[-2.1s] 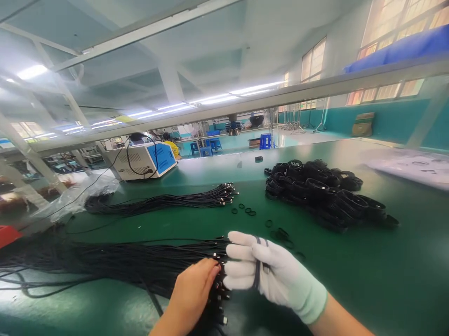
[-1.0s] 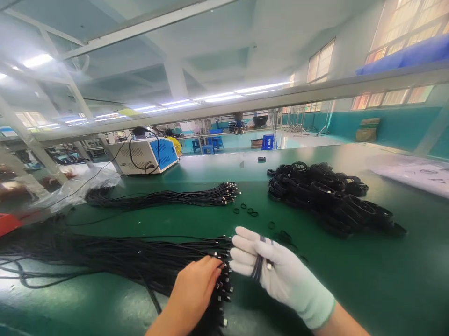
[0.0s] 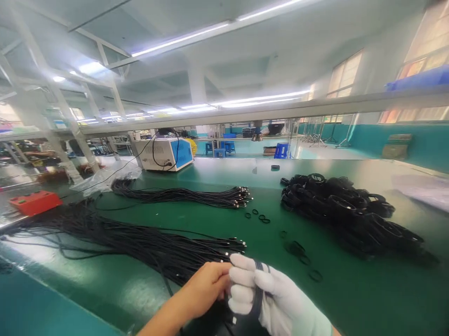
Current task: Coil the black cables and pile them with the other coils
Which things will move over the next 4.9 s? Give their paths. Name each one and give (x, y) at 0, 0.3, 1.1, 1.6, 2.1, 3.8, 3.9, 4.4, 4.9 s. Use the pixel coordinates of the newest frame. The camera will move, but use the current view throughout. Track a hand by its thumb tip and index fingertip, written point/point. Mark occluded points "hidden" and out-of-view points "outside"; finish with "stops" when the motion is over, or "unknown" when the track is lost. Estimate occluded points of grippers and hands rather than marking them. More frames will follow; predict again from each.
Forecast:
black cable: (257, 297) (267, 269) (249, 313) (254, 318) (247, 295) (246, 311) (248, 300) (253, 288) (252, 287)
right hand: (259, 278)/(242, 266) (268, 246)/(256, 236) (243, 301)/(230, 299) (251, 302)/(236, 307) (248, 307)/(231, 320) unknown

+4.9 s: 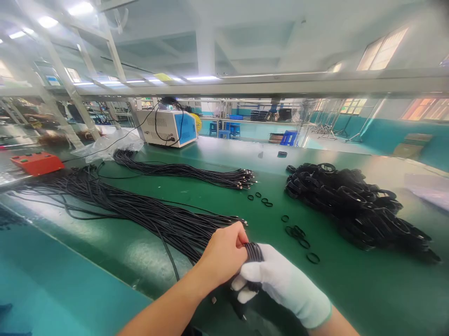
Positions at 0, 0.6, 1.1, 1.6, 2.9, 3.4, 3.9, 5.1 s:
black cable: (253, 261) (258, 256) (251, 265) (254, 259) (295, 226) (285, 265) (279, 250) (285, 256)
left hand: (244, 251)/(244, 250) (251, 280)/(247, 279) (238, 252)/(244, 254) (240, 249)/(247, 247) (271, 215)/(269, 221) (248, 271)/(253, 270) (260, 293)/(266, 261) (258, 254)/(260, 245)
right hand: (241, 272)/(232, 266) (251, 252)/(247, 258) (240, 278)/(233, 269) (242, 276)/(238, 270) (278, 228)/(280, 219) unknown

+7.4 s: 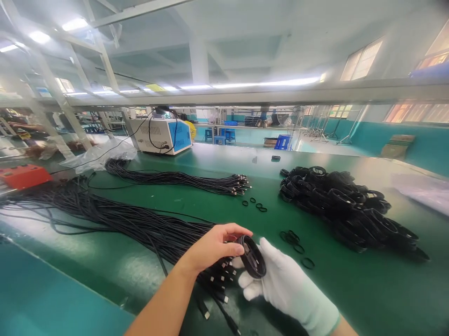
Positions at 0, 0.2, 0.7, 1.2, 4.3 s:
black cable: (252, 257) (249, 253) (290, 204) (316, 200) hidden
left hand: (244, 253)/(254, 237) (243, 238)/(249, 230) (239, 237)/(241, 239) (238, 238)/(241, 243) (222, 252)/(229, 245)
right hand: (259, 242)/(239, 252) (246, 265)/(243, 243) (285, 205)/(289, 199) (308, 196)/(310, 193) unknown

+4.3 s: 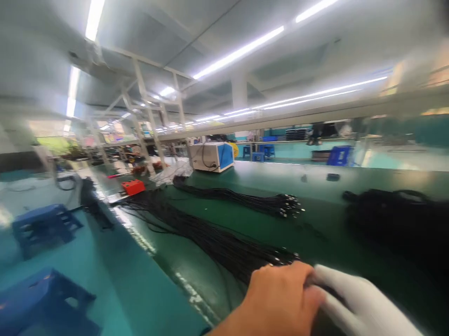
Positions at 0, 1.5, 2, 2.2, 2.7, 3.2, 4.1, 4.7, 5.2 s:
black cable: (309, 279) (392, 280) (348, 312) (359, 318) (357, 319) (360, 297) (349, 288) (333, 329) (339, 292)

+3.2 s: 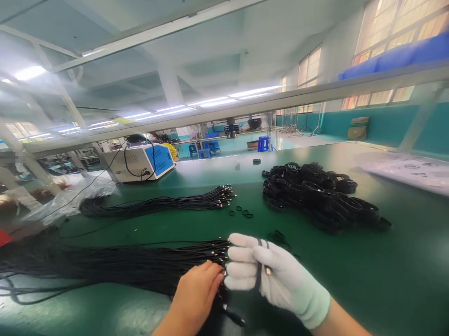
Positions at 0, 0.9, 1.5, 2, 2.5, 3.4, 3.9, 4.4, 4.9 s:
black cable: (259, 272) (258, 263) (238, 321) (249, 273) (241, 320) (238, 305) (247, 329) (228, 332) (228, 305)
left hand: (222, 277)/(226, 287) (229, 289)/(233, 297) (226, 282)/(233, 290) (229, 306)/(235, 315) (231, 297)/(229, 294) (233, 306)/(231, 299) (234, 317)/(252, 303) (220, 305)/(236, 306) (220, 293)/(237, 293)

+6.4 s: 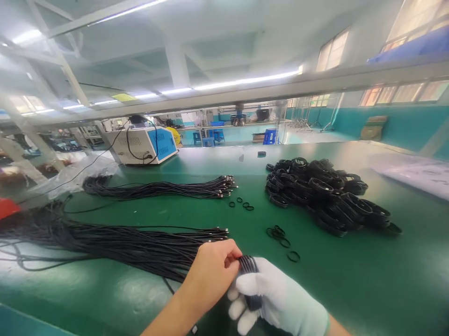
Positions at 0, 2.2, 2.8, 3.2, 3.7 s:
black cable: (250, 280) (240, 283) (256, 275) (252, 277) (237, 263)
left hand: (236, 262)/(244, 267) (241, 321)/(242, 275) (227, 288)/(229, 276) (239, 260)/(235, 253) (241, 256)/(240, 243)
right hand: (240, 287)/(231, 288) (228, 307)/(223, 260) (257, 311)/(239, 269) (249, 308)/(230, 262) (233, 277)/(227, 253)

